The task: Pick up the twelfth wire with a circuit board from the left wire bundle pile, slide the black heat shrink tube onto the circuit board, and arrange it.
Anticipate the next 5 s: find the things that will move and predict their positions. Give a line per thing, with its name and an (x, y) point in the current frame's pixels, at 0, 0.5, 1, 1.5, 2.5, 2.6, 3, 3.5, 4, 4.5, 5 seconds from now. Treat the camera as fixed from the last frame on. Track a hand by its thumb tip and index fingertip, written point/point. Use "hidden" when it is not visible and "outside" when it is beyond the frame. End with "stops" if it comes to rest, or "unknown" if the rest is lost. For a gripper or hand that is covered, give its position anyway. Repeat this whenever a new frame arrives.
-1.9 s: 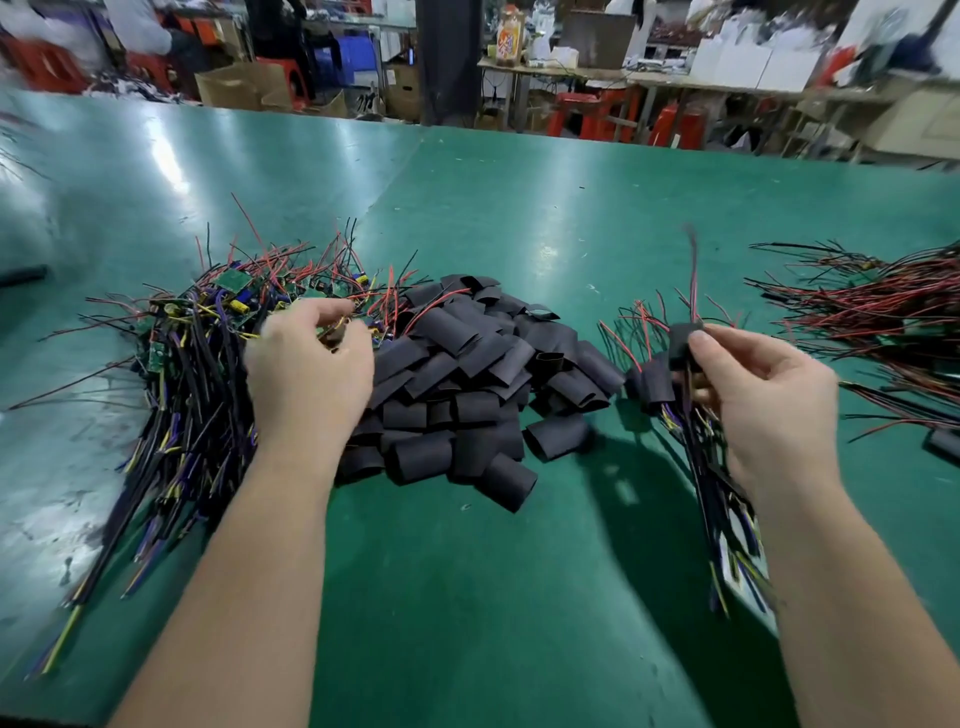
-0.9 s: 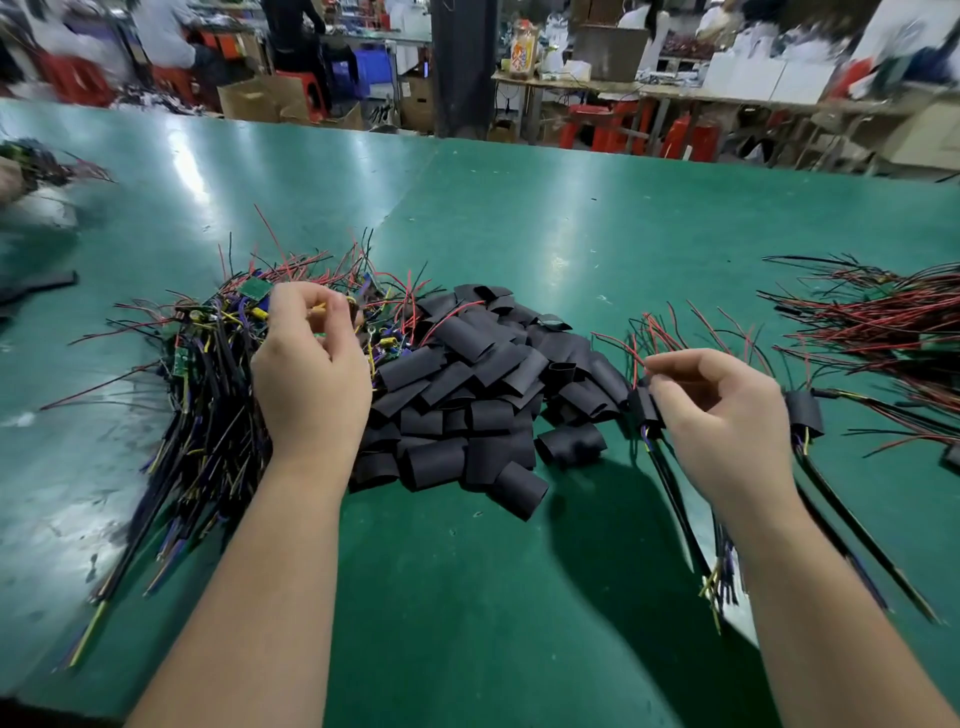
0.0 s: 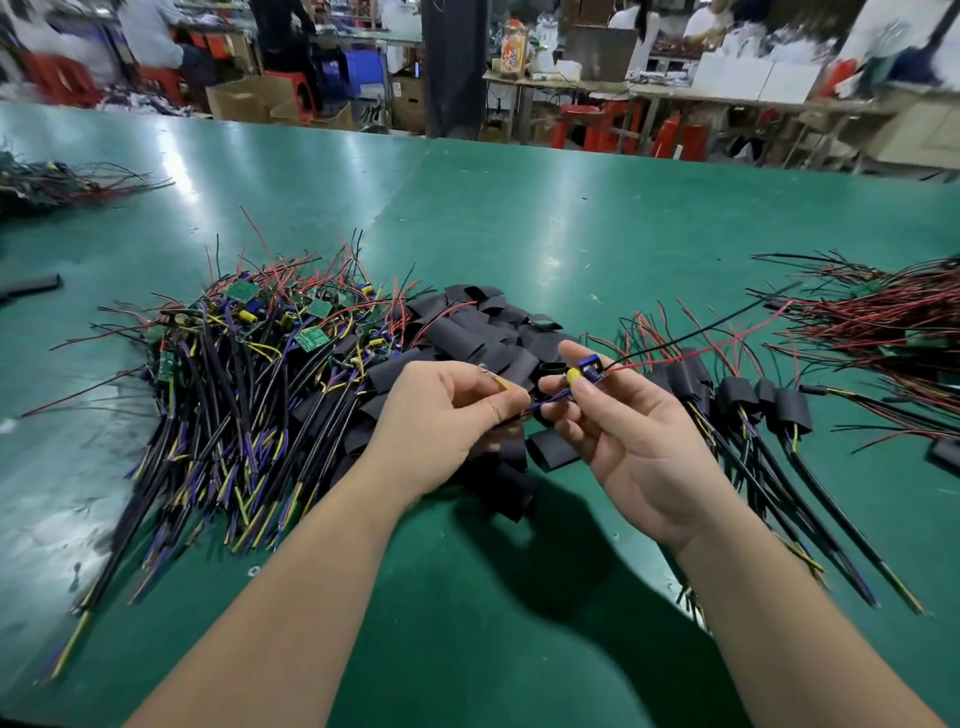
wire with circuit board: (585, 371) (575, 410) (553, 393) (500, 346) (512, 372) (513, 373) (514, 370) (527, 384) (534, 410) (537, 410) (542, 411)
black heat shrink tube: (510, 492) (510, 492) (510, 492) (512, 488) (723, 341) (724, 339) (673, 348) (582, 376) (582, 395) (558, 404) (551, 409)
left hand: (523, 398)/(526, 406) (536, 432)/(521, 452) (532, 399)/(532, 422) (481, 357)/(485, 378) (481, 384)/(487, 398) (484, 386)/(490, 399) (486, 380)/(490, 396) (502, 401)/(501, 414) (505, 430)/(503, 443) (518, 432)/(500, 437) (517, 427)/(509, 442)
right hand: (577, 388)/(557, 351) (536, 419)/(542, 390) (559, 385)/(570, 361) (484, 510)/(492, 466) (753, 320)/(708, 335) (754, 315)/(704, 330) (697, 326)/(675, 344) (581, 393)/(575, 362) (594, 410)/(566, 354) (567, 417)/(537, 375) (572, 398)/(528, 362)

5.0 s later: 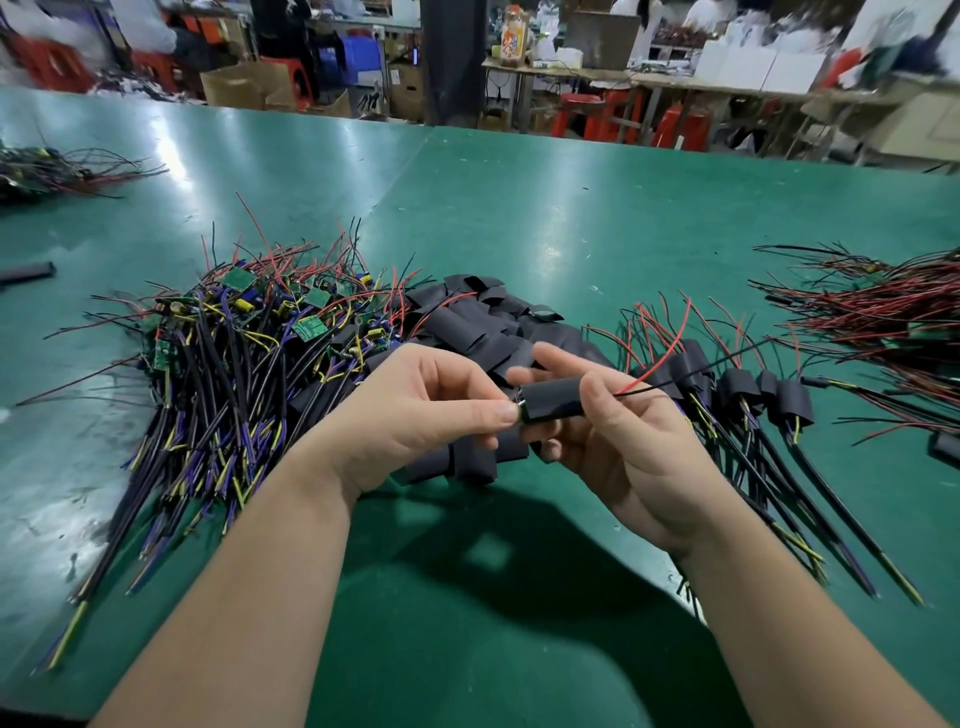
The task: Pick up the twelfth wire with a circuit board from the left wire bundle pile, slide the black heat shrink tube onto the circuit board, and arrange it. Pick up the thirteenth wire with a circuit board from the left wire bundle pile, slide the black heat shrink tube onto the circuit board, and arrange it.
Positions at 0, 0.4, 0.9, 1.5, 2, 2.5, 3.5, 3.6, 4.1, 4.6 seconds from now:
wire with circuit board: (543, 401) (539, 400) (673, 341) (693, 367) hidden hidden hidden hidden hidden hidden
black heat shrink tube: (552, 399) (541, 400) (677, 339) (694, 363) hidden hidden hidden hidden hidden hidden
wire with circuit board: hidden hidden hidden hidden hidden (302, 253) (527, 400) (528, 404) (645, 358) (605, 372)
wired circuit board in black sleeve: hidden hidden hidden hidden (336, 326) (274, 242) (521, 362) (511, 354) (263, 240) (343, 333)
left hand: (517, 417)/(509, 432) (520, 417)/(510, 430) (479, 343)/(495, 375) (365, 362)/(322, 353) (332, 337)/(278, 315) (288, 274)/(227, 240) (524, 379)/(519, 377) (509, 364)/(504, 365) (267, 254)/(299, 279) (502, 347)/(494, 436)
right hand: (574, 387)/(528, 352) (561, 394)/(527, 365) (680, 332)/(682, 339) (701, 367)/(696, 354) (671, 373)/(657, 357) (672, 370)/(653, 357) (546, 387)/(516, 368) (547, 389)/(519, 372) (655, 326)/(612, 346) (630, 339)/(587, 356)

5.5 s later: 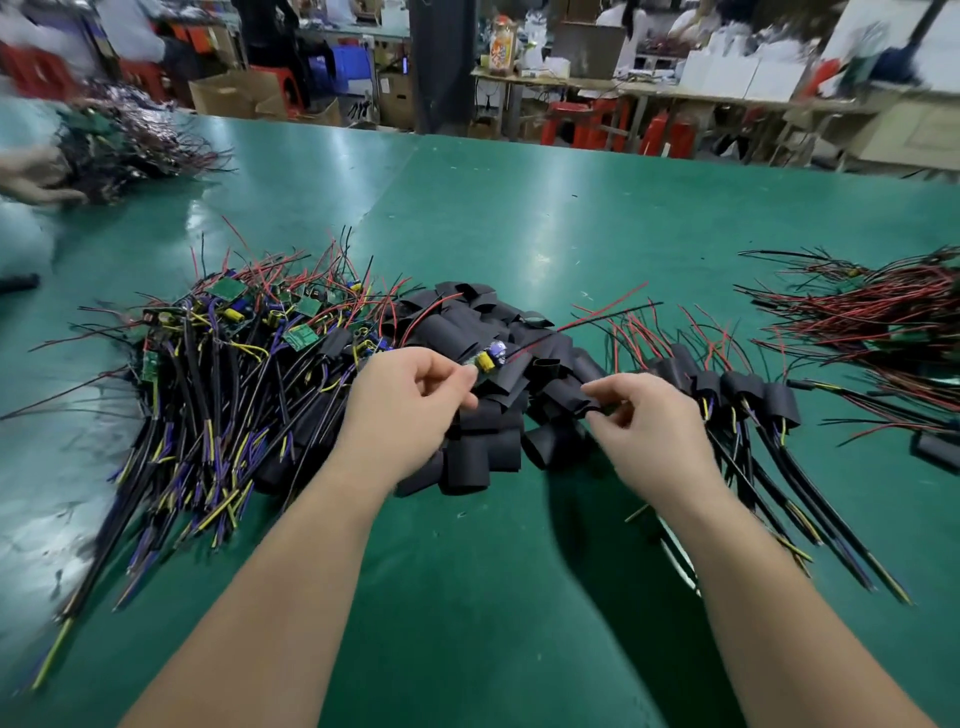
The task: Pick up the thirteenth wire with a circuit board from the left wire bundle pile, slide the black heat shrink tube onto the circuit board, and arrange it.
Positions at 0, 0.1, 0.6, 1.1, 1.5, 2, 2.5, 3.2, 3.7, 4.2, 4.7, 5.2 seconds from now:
wire with circuit board: (489, 357) (474, 345) (465, 335) (462, 335) (467, 352) (487, 388) (494, 380) (537, 389) (543, 379) (551, 383) (616, 349) (654, 397)
black heat shrink tube: hidden hidden hidden (532, 435) (590, 375) (696, 336) (637, 349) (550, 387) (564, 378) (567, 380) (621, 346) (654, 394)
left hand: (470, 366)/(472, 388) (455, 355)/(459, 378) (449, 347)/(452, 371) (445, 350)/(442, 372) (448, 362)/(442, 390) (469, 393)/(452, 421) (476, 386)/(460, 415) (506, 402)/(505, 417) (506, 373)/(509, 395) (515, 396)/(520, 397) (456, 346)/(457, 364) (347, 360)/(327, 355)
right hand: (594, 411)/(580, 388) (572, 401)/(559, 381) (478, 365)/(505, 354) (519, 466)/(518, 431) (566, 400)/(566, 359) (736, 318)/(687, 313) (640, 350)/(632, 316) (548, 391)/(545, 374) (566, 390)/(567, 362) (566, 382)/(559, 367) (618, 359)/(622, 345) (638, 417)/(631, 380)

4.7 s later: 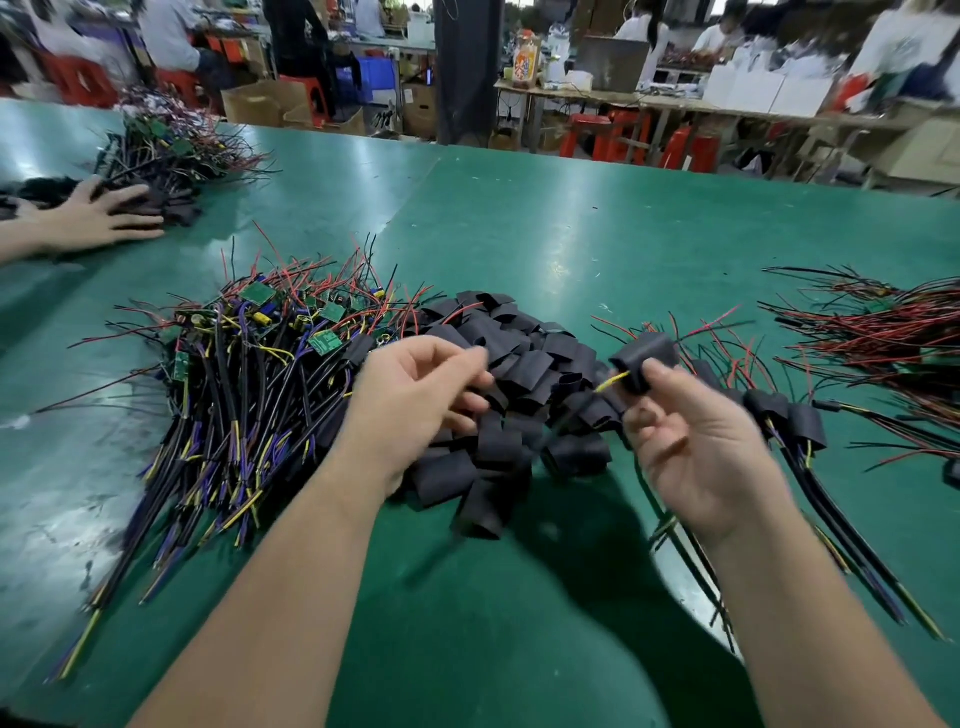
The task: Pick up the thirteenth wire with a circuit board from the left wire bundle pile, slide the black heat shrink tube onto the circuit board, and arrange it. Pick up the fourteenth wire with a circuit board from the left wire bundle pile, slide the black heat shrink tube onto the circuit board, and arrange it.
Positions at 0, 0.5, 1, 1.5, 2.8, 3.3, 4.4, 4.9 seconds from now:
wire with circuit board: (639, 365) (675, 413) hidden hidden hidden hidden hidden hidden
black heat shrink tube: (643, 362) (675, 410) hidden hidden hidden hidden hidden hidden
wired circuit board in black sleeve: (360, 348) (366, 356) (436, 305) (549, 388) (576, 382) (583, 399) (634, 402) (603, 406)
left hand: (478, 356)/(479, 374) (369, 366)/(349, 360) (382, 317)/(396, 287) (503, 385)/(523, 362) (553, 392)/(551, 361) (544, 402)/(557, 387) (576, 420)/(567, 406) (587, 416)/(569, 426)
right hand: (641, 375)/(645, 360) (657, 433)/(651, 395) (635, 398)/(624, 384) (559, 401)/(565, 390) (585, 387)/(582, 361) (607, 375)/(596, 378) (626, 371)/(625, 384) (609, 368)/(584, 392)

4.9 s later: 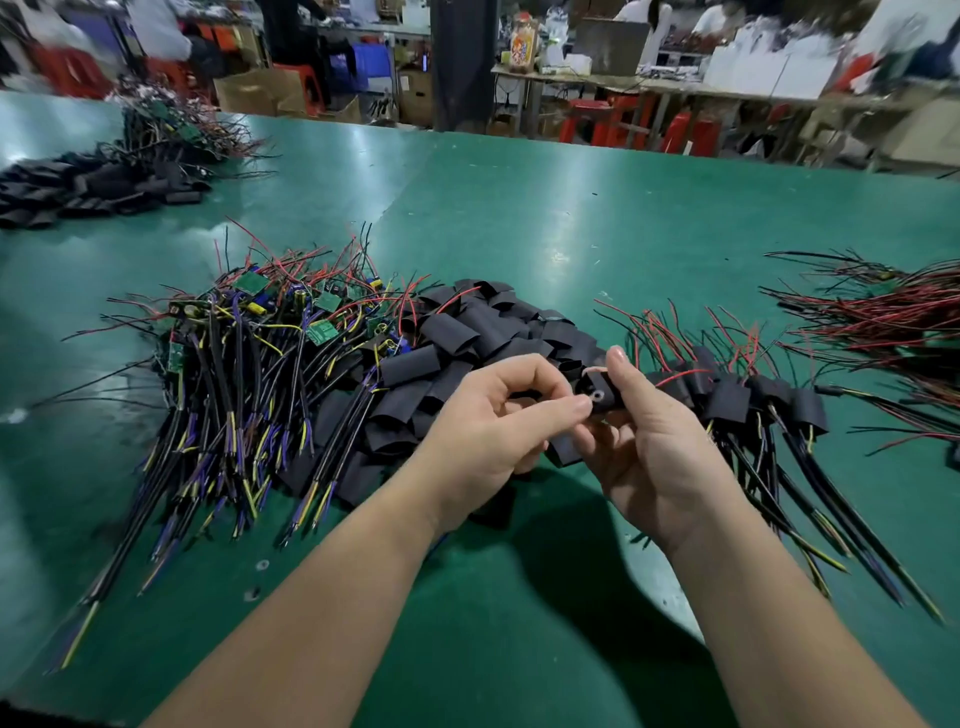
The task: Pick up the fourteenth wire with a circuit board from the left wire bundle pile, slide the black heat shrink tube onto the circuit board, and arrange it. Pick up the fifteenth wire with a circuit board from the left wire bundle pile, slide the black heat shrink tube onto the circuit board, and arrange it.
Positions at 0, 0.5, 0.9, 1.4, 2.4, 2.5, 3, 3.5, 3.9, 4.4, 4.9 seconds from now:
wired circuit board in black sleeve: (600, 389) (594, 389) (596, 389) (579, 390) (620, 353) (681, 352) (656, 393) hidden hidden hidden hidden
wire with circuit board: hidden hidden hidden hidden hidden hidden hidden (388, 351) (358, 273) (570, 372) (568, 388)
left hand: (584, 400)/(565, 410) (574, 395)/(556, 409) (579, 401)/(575, 393) (558, 399)/(545, 401) (540, 357)/(528, 367) (477, 341)/(473, 356) (364, 363)/(349, 370) (390, 367)/(375, 389) (314, 302)/(314, 301) (531, 363)/(538, 357) (523, 391)/(547, 374)
right hand: (606, 351)/(580, 375) (602, 354)/(581, 373) (599, 361)/(587, 376) (588, 360)/(567, 369) (621, 358)/(652, 321) (676, 350)/(718, 335) (654, 404)/(650, 391) (656, 398)/(648, 385) (650, 391)/(637, 376) (584, 377)/(578, 357) (574, 380)/(576, 385)

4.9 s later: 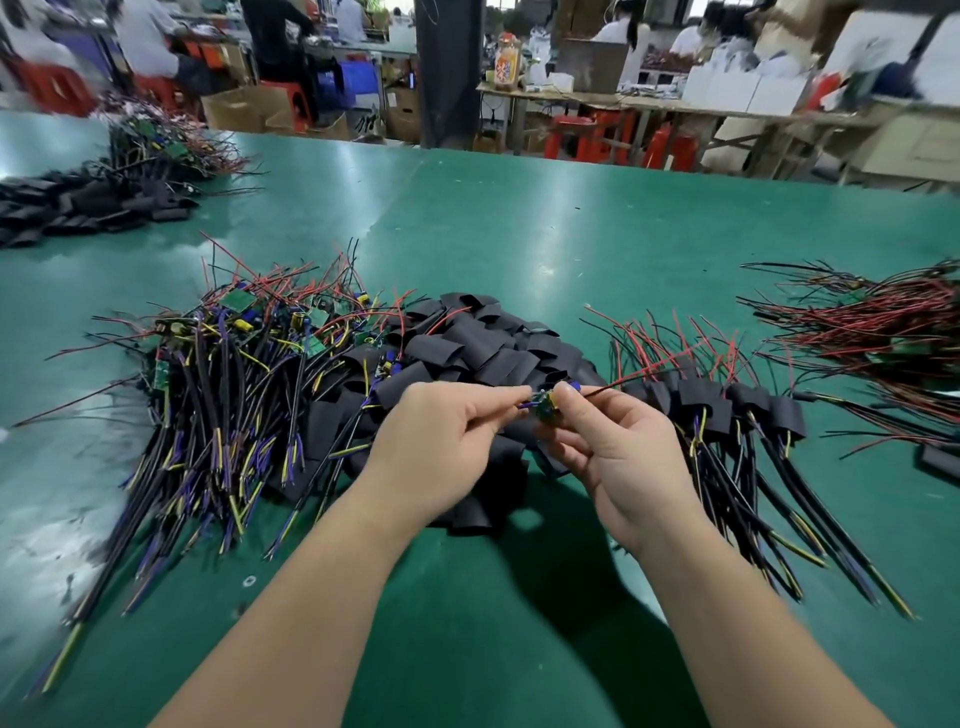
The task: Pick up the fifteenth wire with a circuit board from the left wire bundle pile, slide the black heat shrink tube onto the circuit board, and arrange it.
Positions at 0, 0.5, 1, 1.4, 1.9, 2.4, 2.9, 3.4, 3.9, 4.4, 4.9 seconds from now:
wire with circuit board: (550, 401) (551, 391) (525, 370) (508, 351) (514, 355) (512, 377) (524, 436) (515, 417) (508, 411) (529, 414) (525, 399)
black heat shrink tube: (502, 452) (502, 452) (502, 452) (505, 460) (572, 413) (650, 373) (719, 353) (725, 349) (714, 346) (568, 390) (575, 385)
left hand: (508, 404)/(530, 387) (523, 396)/(499, 443) (502, 389)/(502, 403) (481, 365)/(485, 382) (483, 369)/(491, 385) (482, 395)/(486, 415) (491, 437)/(490, 461) (484, 419)/(488, 444) (477, 414)/(484, 440) (498, 417)/(506, 435) (490, 404)/(491, 423)
right hand: (556, 392)/(558, 398) (536, 401)/(549, 387) (526, 385)/(529, 376) (478, 472)/(492, 435) (543, 406)/(539, 391) (670, 344)/(654, 341) (760, 321)/(705, 322) (756, 317)/(696, 320) (763, 317)/(698, 314) (572, 384)/(565, 368) (595, 379)/(574, 373)

